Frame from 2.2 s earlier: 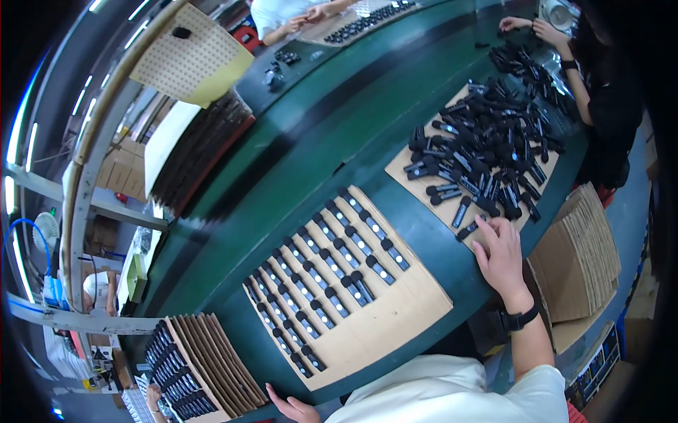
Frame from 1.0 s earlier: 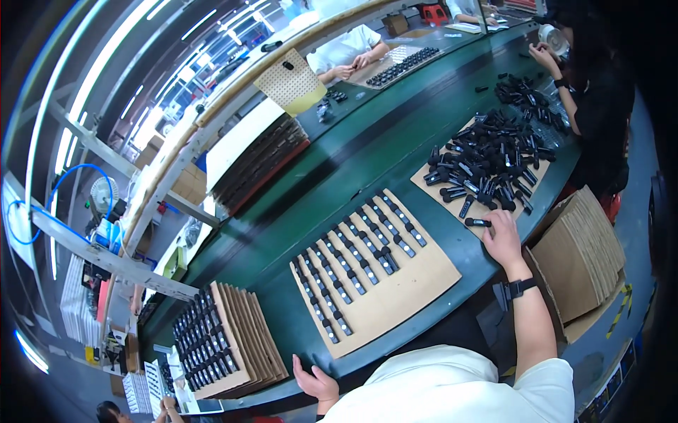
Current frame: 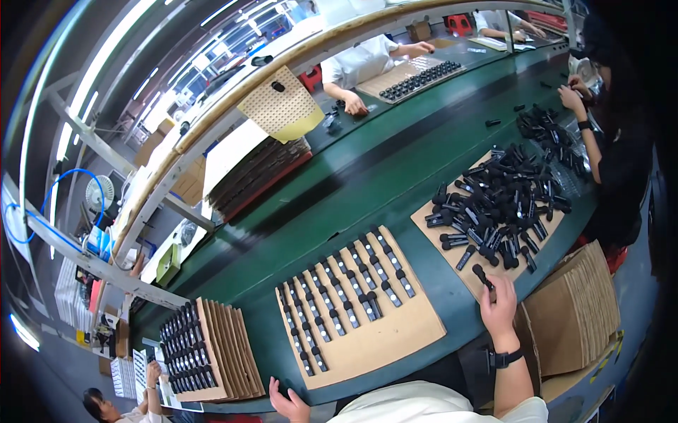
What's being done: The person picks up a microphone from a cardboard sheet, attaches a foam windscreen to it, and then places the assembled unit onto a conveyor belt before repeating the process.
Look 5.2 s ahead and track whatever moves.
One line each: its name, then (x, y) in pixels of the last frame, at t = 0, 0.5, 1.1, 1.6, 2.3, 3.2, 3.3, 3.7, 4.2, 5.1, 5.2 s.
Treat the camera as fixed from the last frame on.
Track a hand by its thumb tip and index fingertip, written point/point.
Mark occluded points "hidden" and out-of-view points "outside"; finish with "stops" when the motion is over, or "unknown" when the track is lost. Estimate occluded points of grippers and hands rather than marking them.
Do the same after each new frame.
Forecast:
black microphone with foam tip: (483, 277) (481, 278) (487, 270) (475, 287) (342, 415) (330, 396) (332, 395) (337, 390) (329, 358) (326, 352) (326, 352)
left hand: (289, 390)/(276, 382) (289, 394)/(277, 387) (296, 393)/(284, 384) (295, 394)/(282, 384) (356, 418)/(346, 404) (355, 400)/(347, 388) (357, 400)/(349, 387) (360, 391)/(352, 380) (309, 385)/(299, 379) (301, 383)/(296, 377) (301, 383)/(296, 378)
right hand: (488, 289)/(490, 278) (492, 290)/(488, 276) (495, 283)/(498, 271) (486, 296)/(488, 291) (369, 416)/(366, 403) (362, 398)/(357, 386) (364, 397)/(359, 385) (362, 391)/(356, 381) (359, 365)/(345, 363) (369, 366)/(356, 360) (381, 359)/(367, 353)

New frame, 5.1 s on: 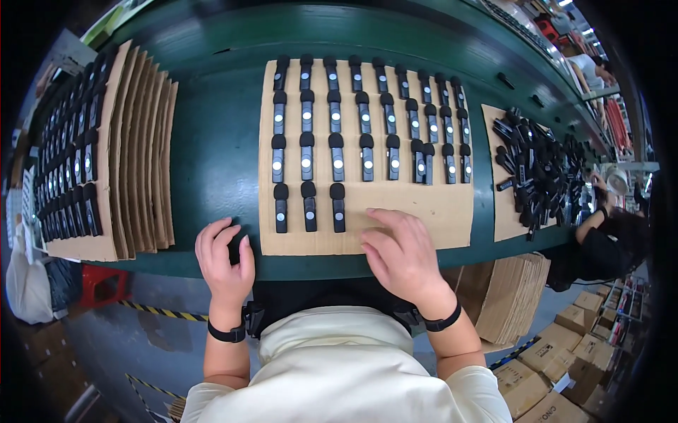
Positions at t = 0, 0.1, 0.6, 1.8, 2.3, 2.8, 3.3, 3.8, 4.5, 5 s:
black microphone with foam tip: hidden hidden (510, 129) (466, 129) (382, 282) (383, 269) (378, 257) (378, 221) (366, 208) (366, 208)
left hand: (238, 239)/(235, 229) (238, 240)/(234, 230) (237, 239)/(234, 229) (257, 255)/(245, 237) (379, 295)/(376, 266) (383, 278)/(380, 256) (371, 268)/(374, 250) (305, 254)/(300, 242) (226, 249)/(220, 237) (221, 251)/(218, 242)
right hand: (373, 247)/(369, 235) (397, 245)/(395, 231) (508, 133)/(512, 119) (480, 146)/(476, 126) (400, 287)/(405, 266) (393, 272)/(404, 253) (390, 266)/(400, 240) (387, 237)/(390, 225) (387, 240)/(386, 226) (554, 108)/(549, 100)

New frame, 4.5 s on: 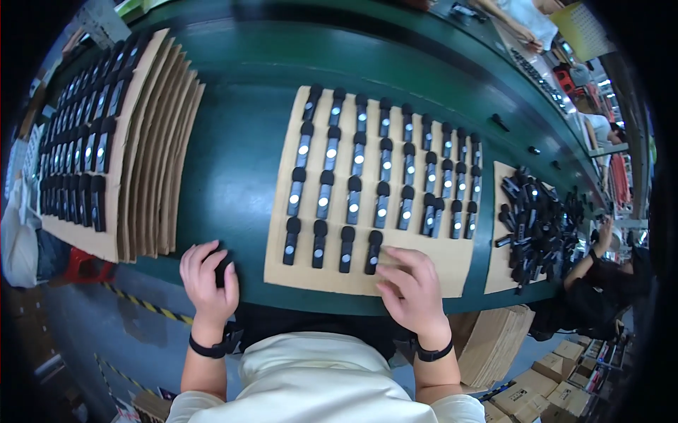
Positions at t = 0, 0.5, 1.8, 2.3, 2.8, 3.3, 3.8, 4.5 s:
black microphone with foam tip: hidden hidden (478, 214) (401, 315) (382, 321) (377, 317) (377, 315) (388, 310)
left hand: (226, 266)/(222, 254) (219, 267)/(218, 258) (224, 273)/(225, 264) (373, 324)/(377, 296) (366, 327)/(374, 309) (364, 322)/(371, 304) (373, 322)/(373, 299) (376, 318)/(376, 295)
right hand: (385, 283)/(387, 270) (561, 170)/(558, 161) (477, 222)/(474, 205) (392, 319)/(398, 302) (378, 325)/(387, 306) (377, 319)/(387, 302) stops

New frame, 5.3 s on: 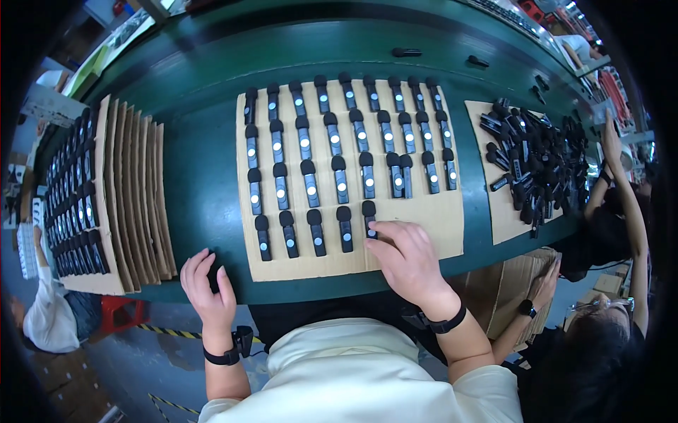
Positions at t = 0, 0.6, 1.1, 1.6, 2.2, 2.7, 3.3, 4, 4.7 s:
black microphone with foam tip: (479, 61) (479, 61) (479, 61) (354, 48) (448, 32) (435, 35) (453, 305) (436, 312) (408, 308)
black microphone with foam tip: (538, 93) (538, 93) (538, 93) (538, 93) (538, 93) (416, 41) (413, 280) (372, 300) (355, 298)
left hand: (220, 270)/(213, 257) (216, 273)/(214, 263) (219, 276)/(217, 267) (223, 280)/(221, 271) (224, 281)/(222, 273) (217, 278)/(216, 271) (243, 274)/(241, 265) (358, 306)/(359, 293) (354, 310)/(347, 288)
right hand: (377, 253)/(372, 245) (456, 194)/(458, 177) (470, 77)/(468, 63) (389, 59)/(378, 55) (452, 46)/(447, 34) (424, 49)/(424, 36) (392, 279)/(393, 256) (389, 309)/(389, 294) (374, 303)/(373, 282)

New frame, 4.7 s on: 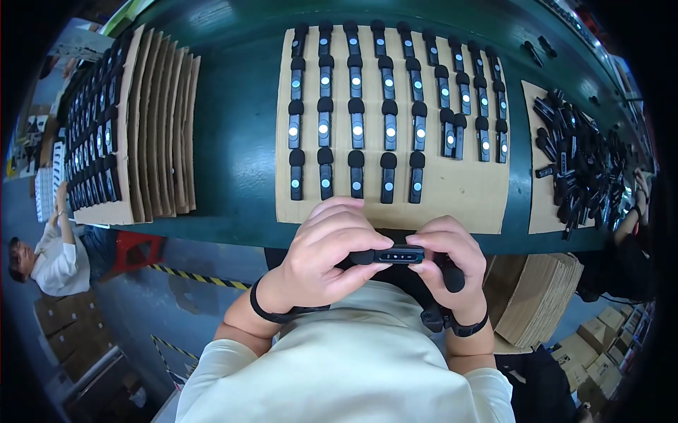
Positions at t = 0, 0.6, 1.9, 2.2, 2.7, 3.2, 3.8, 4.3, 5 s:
black microphone with foam tip: (450, 274) (452, 282) (444, 252) (408, 247) (398, 255) (400, 257) (395, 250) (400, 248) (416, 241)
black microphone with foam tip: (388, 255) (394, 253) (440, 182) stops
left hand: (386, 268)/(384, 241) (394, 263)/(398, 238) (402, 264)/(411, 245) (392, 262)/(394, 237) (390, 266)/(391, 240) (388, 263)/(394, 244) (393, 262)/(397, 237) (389, 258)/(401, 235) (390, 252)/(397, 227)
right hand: (408, 264)/(411, 241) (408, 267)/(409, 243) (428, 230)/(440, 202) (409, 252)/(419, 225) (405, 260)/(417, 243) (407, 262)/(416, 240) (411, 260)/(417, 237) (413, 257)/(416, 230) (430, 246)/(439, 227)

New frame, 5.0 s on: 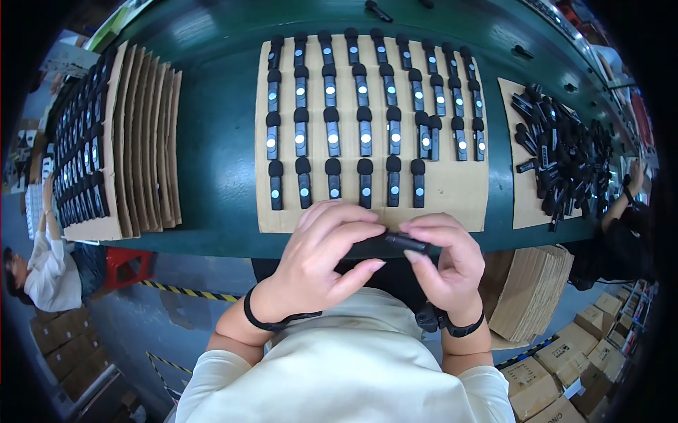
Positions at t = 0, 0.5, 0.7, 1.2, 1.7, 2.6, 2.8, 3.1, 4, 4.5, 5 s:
black microphone with foam tip: (394, 243) (440, 202) (441, 192) (441, 185) stops
black microphone with foam tip: (378, 11) (378, 11) (378, 11) (378, 11) (378, 11) outside outside (281, 145) (359, 243) (368, 224) (397, 236)
black microphone with foam tip: (426, 3) (426, 3) (426, 3) (426, 3) (426, 3) outside outside (421, 182) (433, 246) (442, 224) (430, 225)
left hand: (371, 256)/(375, 231) (303, 229)/(301, 213) (271, 219)/(269, 205) (225, 114)/(224, 103) (270, 12)/(270, 9) (284, 11)/(285, 5) (285, 25)/(286, 15) (301, 149)/(304, 122) (356, 257)/(359, 232) (368, 233)/(370, 207) (393, 247)/(407, 217)
right hand: (411, 248)/(417, 228) (444, 228)/(446, 220) (442, 223)/(443, 212) (488, 175)/(486, 142) (437, 11)/outside outside (400, 4)/outside (436, 180)/(431, 147) (417, 254)/(429, 234) (435, 236)/(449, 209) (417, 239)/(425, 202)

